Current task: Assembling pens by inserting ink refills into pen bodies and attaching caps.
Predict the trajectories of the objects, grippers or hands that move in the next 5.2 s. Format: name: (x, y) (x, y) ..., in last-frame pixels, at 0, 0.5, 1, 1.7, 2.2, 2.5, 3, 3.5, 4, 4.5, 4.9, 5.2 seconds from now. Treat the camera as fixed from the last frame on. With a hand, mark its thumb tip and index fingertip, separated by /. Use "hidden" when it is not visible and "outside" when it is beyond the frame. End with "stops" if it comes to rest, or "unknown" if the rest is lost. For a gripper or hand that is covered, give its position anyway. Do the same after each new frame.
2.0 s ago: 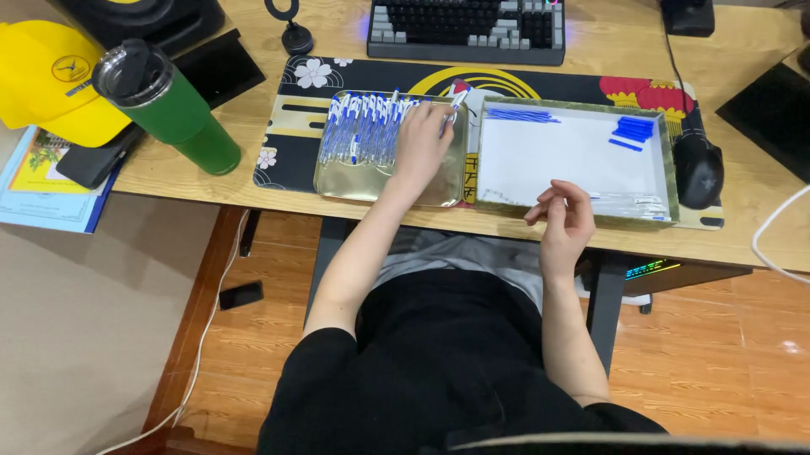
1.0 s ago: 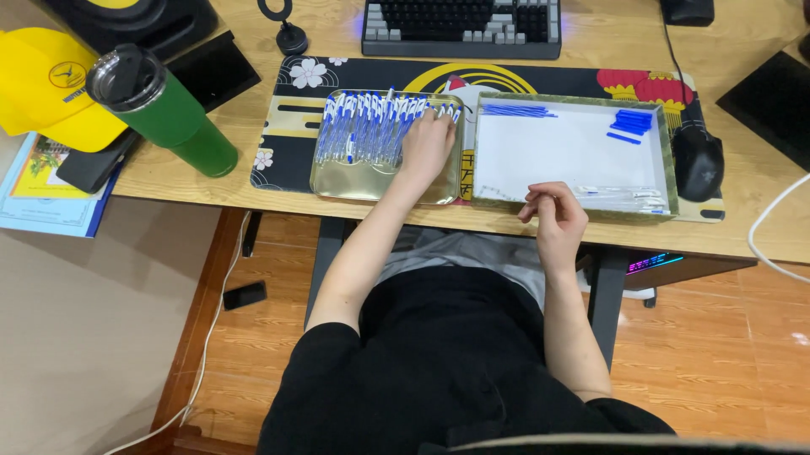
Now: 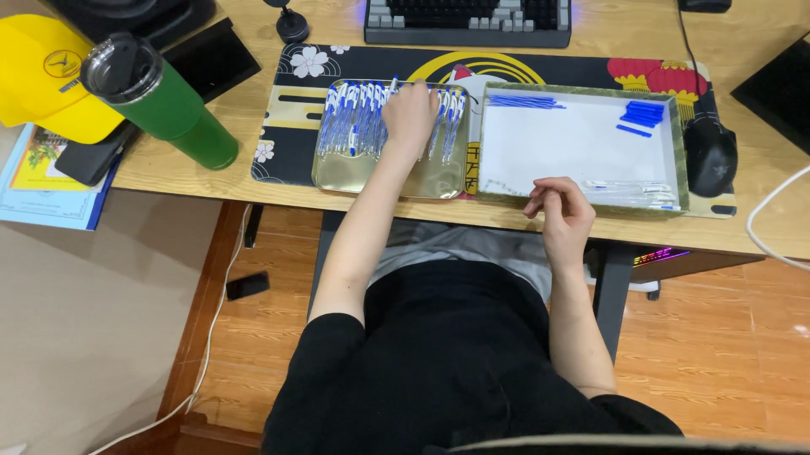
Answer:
left hand: (435, 90)/(423, 93) (383, 68)/(378, 86) (385, 86)/(379, 99) (399, 96)/(387, 109) (402, 99)/(388, 105) (403, 102)/(391, 109) (402, 89)/(392, 77) (411, 96)/(408, 79) (446, 168)/(453, 122) (448, 170)/(454, 129) (459, 168)/(467, 128) (457, 167)/(465, 131)
right hand: (552, 187)/(534, 186) (554, 185)/(537, 187) (554, 185)/(536, 185) (552, 187)/(536, 184) (549, 187)/(533, 183) (550, 188)/(534, 185) (551, 187)/(535, 187) (558, 188)/(539, 187) (567, 187)/(551, 183) (566, 187)/(549, 182) (579, 181)/(565, 174) (566, 179)/(566, 163)

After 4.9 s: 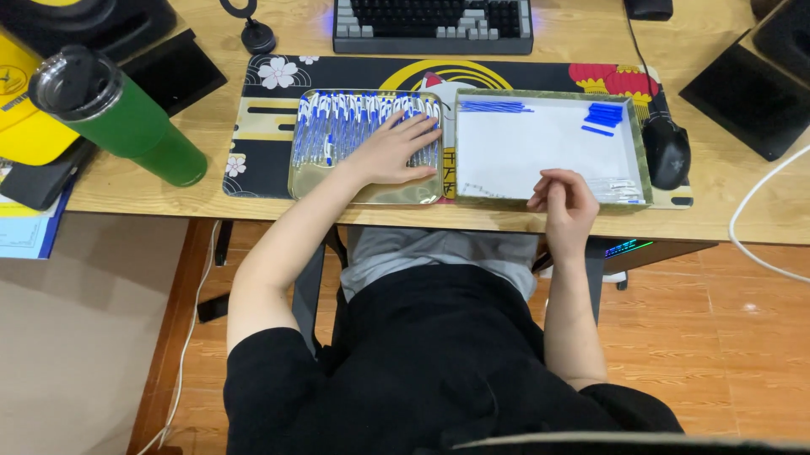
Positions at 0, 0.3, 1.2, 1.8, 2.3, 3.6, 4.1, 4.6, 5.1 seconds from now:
clear pen barrel with white clip: hidden hidden (589, 179) (527, 159) (483, 170) (445, 177) (453, 183) (457, 190) (456, 191)
left hand: (439, 173)/(443, 134) (437, 172)/(442, 136) (429, 155)/(448, 137) (500, 175)/(508, 149) (466, 179)/(465, 148) (457, 180)/(462, 159) (464, 187)/(472, 173) (469, 195)/(477, 180) (469, 197)/(477, 182)
right hand: (556, 180)/(543, 174) (543, 178)/(542, 163) (582, 178)/(578, 185) (524, 163)/(519, 159) (514, 177)/(507, 170) (492, 172)/(488, 172) (509, 178)/(500, 172) (492, 191)/(487, 183) (490, 187)/(485, 179)

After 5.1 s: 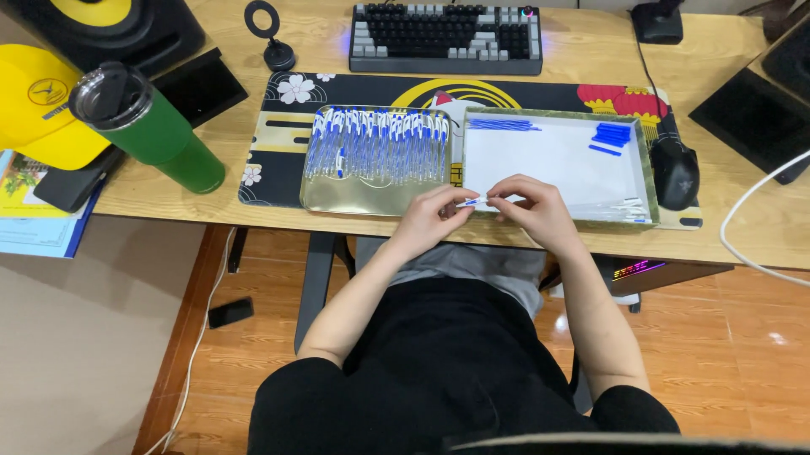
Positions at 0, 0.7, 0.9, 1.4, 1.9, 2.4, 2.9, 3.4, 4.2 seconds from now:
clear pen barrel with white clip: (458, 205) (433, 186) (434, 188) (428, 185) (428, 183) (452, 176) (454, 175) (462, 173) (453, 176)
thin blue ink refill: hidden hidden hidden hidden hidden (523, 133) (520, 142) (524, 141) (533, 152)
left hand: (471, 210)/(479, 196) (441, 193)/(448, 175) (443, 196)/(449, 178) (437, 193)/(441, 176) (437, 191)/(439, 175) (461, 184)/(465, 170) (465, 180)/(468, 167) (472, 177)/(476, 164) (473, 179)/(477, 164)
right hand: (492, 202)/(487, 194) (529, 133)/(524, 133) (506, 132)/(507, 125) (505, 127)/(511, 126) (512, 127)/(514, 124) (521, 137)/(520, 129) (522, 143)/(520, 137) (516, 145)/(514, 136) (529, 155)/(522, 145)

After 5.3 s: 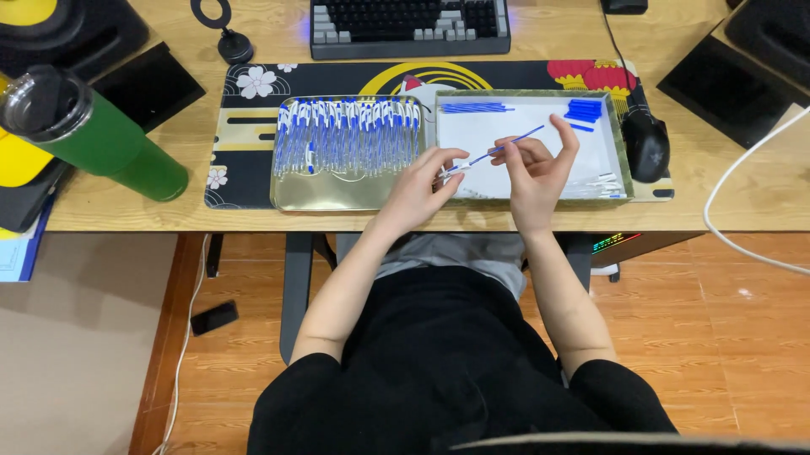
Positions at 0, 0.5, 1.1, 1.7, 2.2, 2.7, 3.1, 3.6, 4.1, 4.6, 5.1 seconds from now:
clear pen barrel with white clip: (445, 173) (437, 176) (412, 175) (415, 173) (432, 182) (425, 179) (425, 177) (431, 179) (442, 185) (447, 174) (442, 190)
thin blue ink refill: (509, 143) (469, 162) hidden hidden hidden hidden hidden hidden hidden hidden hidden
blue pen plunger cap: (581, 126) (581, 126) (555, 129) (530, 132) (474, 166) (462, 169) (462, 167) (457, 173) (461, 182) hidden hidden
left hand: (461, 178)/(468, 158) (456, 179)/(457, 163) (429, 177)/(432, 162) (432, 173)/(441, 155) (459, 181)/(460, 170) (454, 176)/(453, 166) (453, 175)/(452, 165) (456, 177)/(455, 170) (462, 188)/(464, 175) (442, 177)/(446, 171) (435, 192)/(440, 188)
right hand: (509, 144)/(552, 114) (490, 154)/(489, 152) (573, 130)/(576, 126) (531, 139)/(526, 125) (485, 157)/(493, 148) (476, 164)/(479, 157) (479, 163)/(481, 157) (467, 170)/(473, 167) (465, 178)/(467, 173) (490, 176)/(488, 174) (482, 196)/(483, 194)

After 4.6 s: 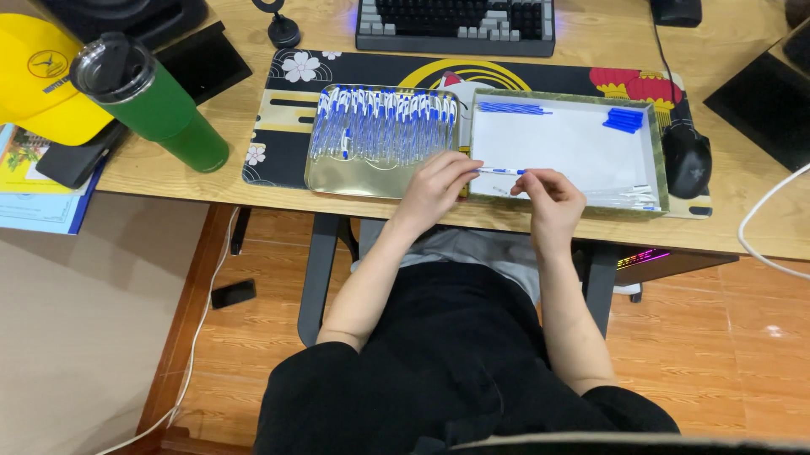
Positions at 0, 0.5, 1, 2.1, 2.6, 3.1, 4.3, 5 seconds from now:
clear pen barrel with white clip: (482, 171) (475, 186) (477, 188) (474, 183) (472, 183) (471, 183) (466, 168) (423, 125)
left hand: (477, 173)/(483, 167) (469, 187)/(474, 183) (472, 190)/(479, 184) (469, 187)/(477, 177) (472, 190)/(482, 178) (468, 187)/(480, 177) (463, 174)/(467, 163) (440, 122)/(440, 114)
right hand: (525, 176)/(524, 174) (515, 195)/(516, 193) (513, 197)/(516, 194) (526, 193)/(521, 175) (522, 196)/(513, 179) (543, 192)/(532, 173) (529, 196)/(532, 165) (533, 192)/(527, 171)

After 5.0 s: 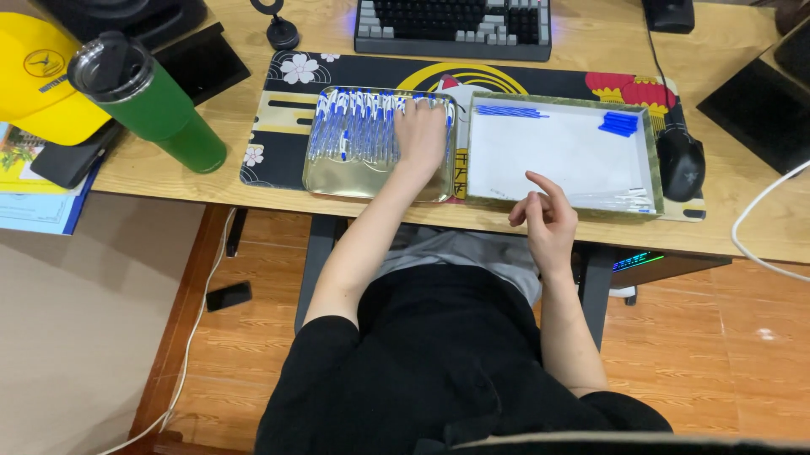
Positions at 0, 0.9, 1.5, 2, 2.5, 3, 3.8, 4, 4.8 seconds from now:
clear pen barrel with white clip: hidden hidden hidden (608, 180) (519, 171) (458, 167) (442, 178) (444, 179) (445, 172)
left hand: (440, 124)/(440, 116) (449, 167)/(455, 162) (455, 176)/(463, 171) (461, 175)/(468, 170) (512, 190)/(517, 174) (455, 172)/(454, 156) (461, 176)/(450, 197) (462, 179)/(446, 198) (460, 173)/(446, 193)
right hand: (533, 194)/(526, 173) (572, 188)/(576, 186) (591, 201)/(592, 199) (588, 178)/(587, 182) (533, 164)/(531, 155) (489, 197)/(482, 181) (479, 199)/(478, 182) (477, 198)/(476, 180) (483, 193)/(481, 177)

